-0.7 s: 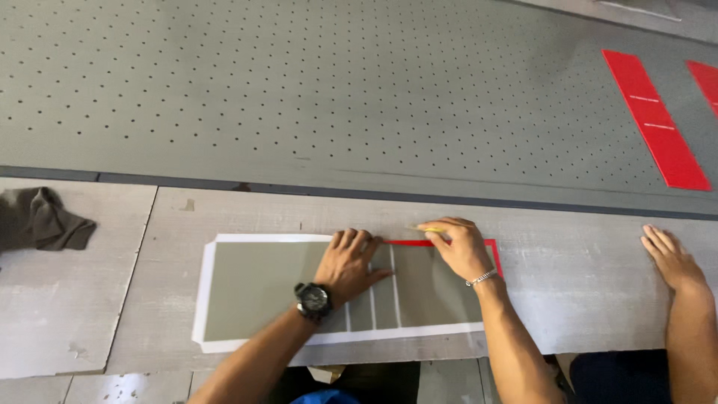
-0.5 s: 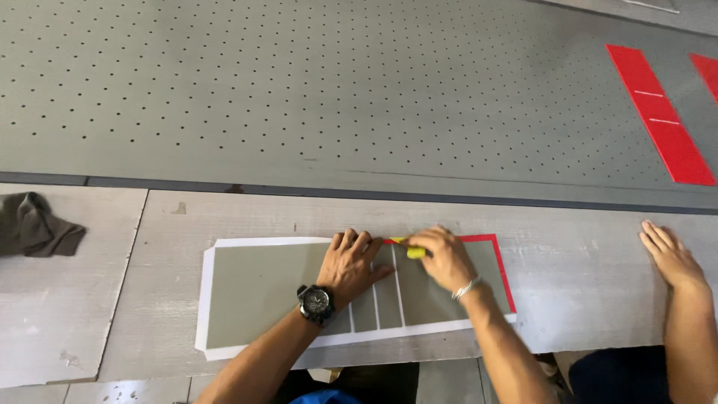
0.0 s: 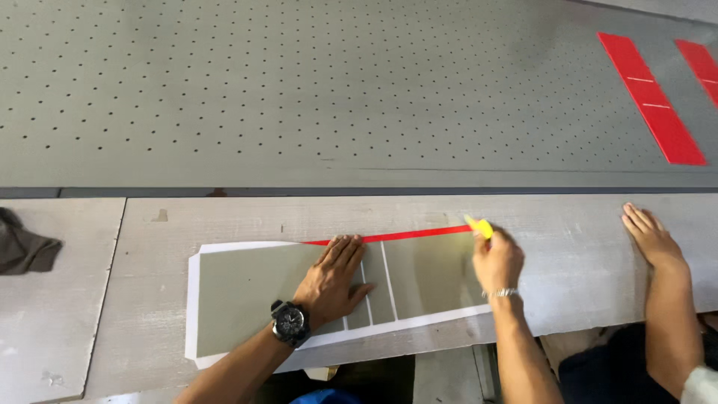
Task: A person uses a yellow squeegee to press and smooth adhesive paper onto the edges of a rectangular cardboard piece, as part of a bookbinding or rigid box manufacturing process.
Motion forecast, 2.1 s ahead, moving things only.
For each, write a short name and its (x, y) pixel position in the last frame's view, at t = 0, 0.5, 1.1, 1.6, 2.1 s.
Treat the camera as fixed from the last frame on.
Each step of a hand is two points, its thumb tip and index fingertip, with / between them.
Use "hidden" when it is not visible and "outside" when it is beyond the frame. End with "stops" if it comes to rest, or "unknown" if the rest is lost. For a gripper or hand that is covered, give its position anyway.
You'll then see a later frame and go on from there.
yellow squeegee: (480, 227) (386, 240) (365, 237) (456, 202) (347, 226)
grey cardboard cover with red paper edges: (342, 292) (349, 290) (378, 273) (379, 262) (375, 265)
left hand: (370, 294)/(362, 254) (337, 274)/(345, 245) (354, 271)/(340, 238) (347, 278)/(337, 237) (335, 275)/(330, 243)
right hand: (471, 239)/(474, 240) (384, 247)/(384, 243) (380, 246)/(365, 239) (452, 215)/(454, 216) (356, 240)/(352, 233)

